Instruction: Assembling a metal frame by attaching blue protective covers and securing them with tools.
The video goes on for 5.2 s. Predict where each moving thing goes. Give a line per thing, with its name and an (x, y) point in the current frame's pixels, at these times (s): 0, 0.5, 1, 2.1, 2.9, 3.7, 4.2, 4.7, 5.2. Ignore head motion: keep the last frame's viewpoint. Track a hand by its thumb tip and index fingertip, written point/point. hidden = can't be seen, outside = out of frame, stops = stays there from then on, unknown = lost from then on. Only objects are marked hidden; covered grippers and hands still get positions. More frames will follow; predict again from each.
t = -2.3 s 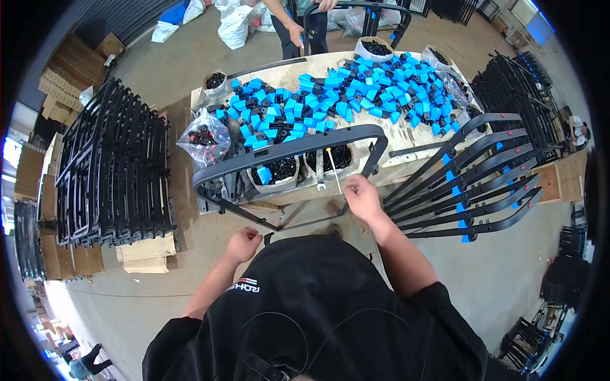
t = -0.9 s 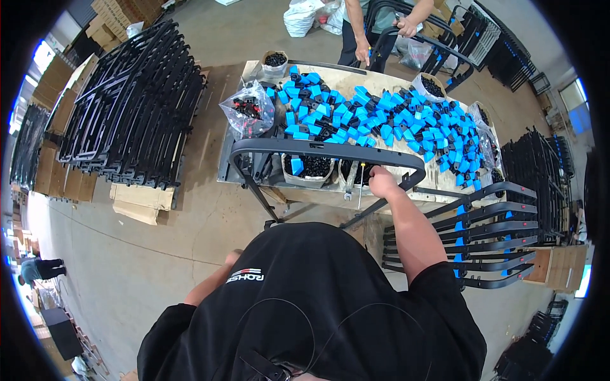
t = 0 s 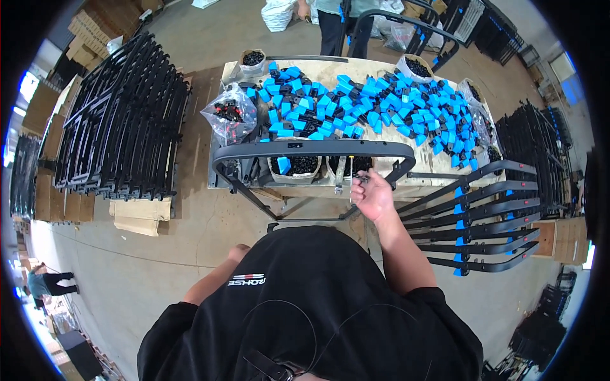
handful of small black fasteners: (362, 179) (369, 215) (381, 238) (381, 236) (394, 216) (389, 206) (383, 204) (381, 207) (391, 212)
left hand: (252, 251)/(249, 252) (299, 182)/(294, 175) (297, 164)/(296, 158) (303, 161)/(303, 154) (310, 166)/(313, 172) (392, 212)/(390, 205) (383, 201)/(376, 199) (382, 208)/(373, 202) (400, 220)/(405, 209)
right hand: (372, 170)/(362, 174) (369, 208)/(367, 204) (379, 228)/(379, 230) (381, 225)/(380, 228) (393, 205)/(391, 205) (389, 186)/(378, 200) (386, 193)/(380, 202) (383, 196)/(375, 201) (394, 189)/(382, 194)

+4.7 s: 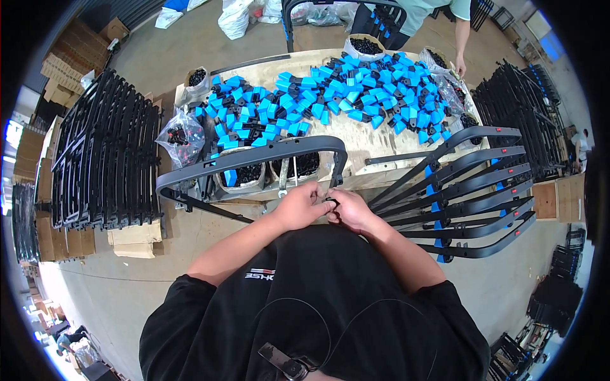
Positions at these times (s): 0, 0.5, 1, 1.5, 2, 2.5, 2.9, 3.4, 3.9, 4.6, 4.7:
blue and black plastic cover: (230, 177) (230, 177) (235, 181) (241, 185) (327, 200) (338, 201) (342, 194) (340, 194) (340, 194) hidden hidden
handful of small black fasteners: (332, 204) (340, 208) (361, 211) (358, 208) (354, 201) (355, 198) (352, 192) (354, 193) (351, 198) (347, 207) (345, 207)
left hand: (328, 206)/(318, 201) (344, 217)/(348, 205) (250, 178)/(242, 171) (243, 173)/(245, 173) (340, 208)/(331, 198) (341, 203)/(339, 196) (344, 197)/(344, 188) stops
right hand: (331, 191)/(324, 198) (340, 183)/(326, 190) (360, 197)/(352, 201) (360, 198)/(351, 195) (350, 186)/(349, 188) (352, 184)/(346, 185) (346, 177)/(343, 179) (346, 177)/(346, 182) (345, 176)/(340, 186) (354, 174)/(335, 190) (349, 176)/(330, 192)

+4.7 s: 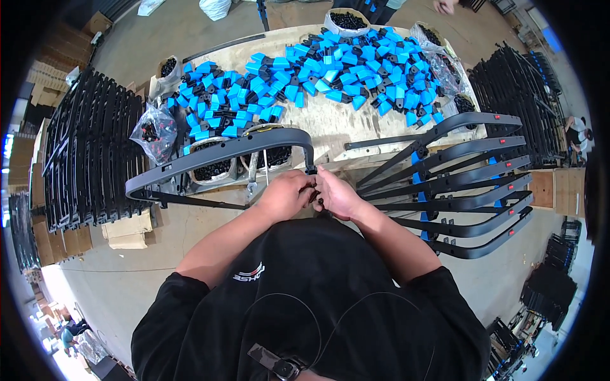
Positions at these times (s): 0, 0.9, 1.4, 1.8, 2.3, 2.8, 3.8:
left hand: (312, 191)/(314, 183) (297, 168)/(298, 172) (301, 164)/(302, 173) (302, 166)/(302, 173) (302, 168)/(303, 177) (304, 175)/(303, 175) (303, 170)/(304, 180)
right hand: (322, 166)/(302, 183) (315, 172)/(319, 170) stops

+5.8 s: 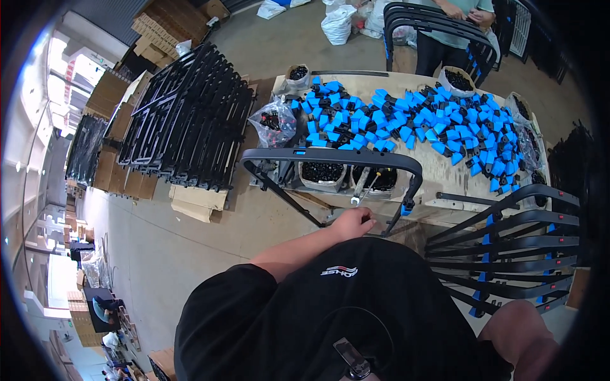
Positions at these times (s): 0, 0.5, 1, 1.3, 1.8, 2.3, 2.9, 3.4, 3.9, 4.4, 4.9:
blue and black plastic cover: hidden hidden hidden hidden hidden (452, 145) (465, 185) (334, 229) (284, 204) (292, 203) (304, 208)
left hand: (375, 223)/(372, 221) (379, 223)/(375, 221) (379, 221)/(376, 221) (378, 218)/(376, 218) (368, 218)/(365, 220) (344, 242)/(343, 244) (345, 229)/(342, 230) (303, 212)/(304, 213) (271, 216)/(271, 207) (283, 219)/(284, 212) (271, 212)/(273, 211)

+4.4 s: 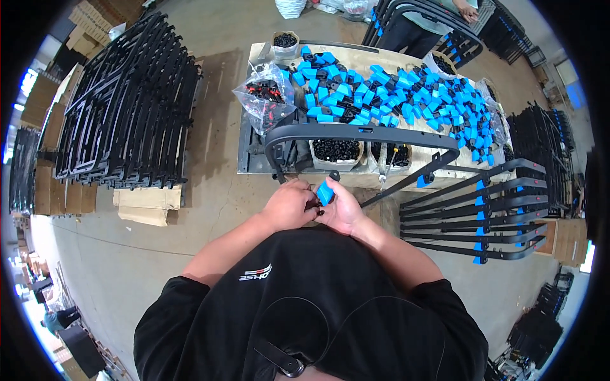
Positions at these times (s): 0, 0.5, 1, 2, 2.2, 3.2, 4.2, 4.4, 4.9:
blue and black plastic cover: (327, 191) (328, 194) (285, 194) (281, 187) (281, 187) (280, 187) (277, 179) stops
handful of small black fasteners: (317, 208) hidden hidden hidden hidden hidden (291, 201) (288, 201) hidden
left hand: (316, 212)/(312, 204) (290, 206)/(289, 204) (265, 175)/(266, 180) (266, 170)/(268, 176) (265, 170)/(267, 175) (270, 169)/(272, 175) (280, 202)/(283, 190) (285, 208)/(289, 197) (279, 194)/(286, 190)
right hand: (329, 178)/(318, 189) (325, 190)/(319, 194) (276, 197)/(282, 195) (274, 195)/(280, 185) (273, 193)/(280, 184) (277, 191)/(278, 185) (308, 170)/(288, 180) (306, 171)/(286, 179) (291, 191)/(287, 194)

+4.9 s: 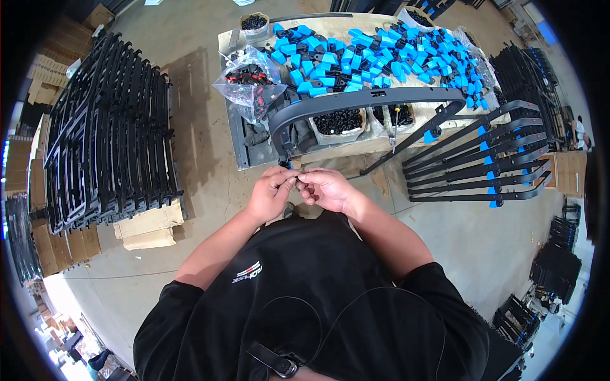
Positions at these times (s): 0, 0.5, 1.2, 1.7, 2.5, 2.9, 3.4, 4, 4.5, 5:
silver wrench: (388, 123) (388, 123) (388, 123) (388, 123) (388, 123) (388, 123) (380, 140) (355, 179) (336, 186) (326, 184)
yellow and black T-handle driver: (397, 113) (397, 113) (397, 113) (397, 113) (397, 113) (397, 113) (379, 129) (287, 174) (259, 167) (259, 169)
left hand: (292, 182)/(298, 176) (280, 166)/(276, 167) (281, 166)/(276, 168) (280, 165)/(275, 169) (280, 165)/(273, 170) (279, 164)/(272, 169) (280, 171)/(271, 175) (282, 181)/(281, 167) (260, 164)/(259, 164) (264, 165)/(262, 159)
right hand: (303, 176)/(300, 180) (295, 161)/(293, 158) (293, 154)/(294, 168) (293, 152)/(293, 163) (290, 151)/(288, 164) (387, 124)/(405, 120) (375, 156)/(377, 159) (342, 191)/(345, 186) (328, 191)/(330, 194) (321, 191)/(324, 191)

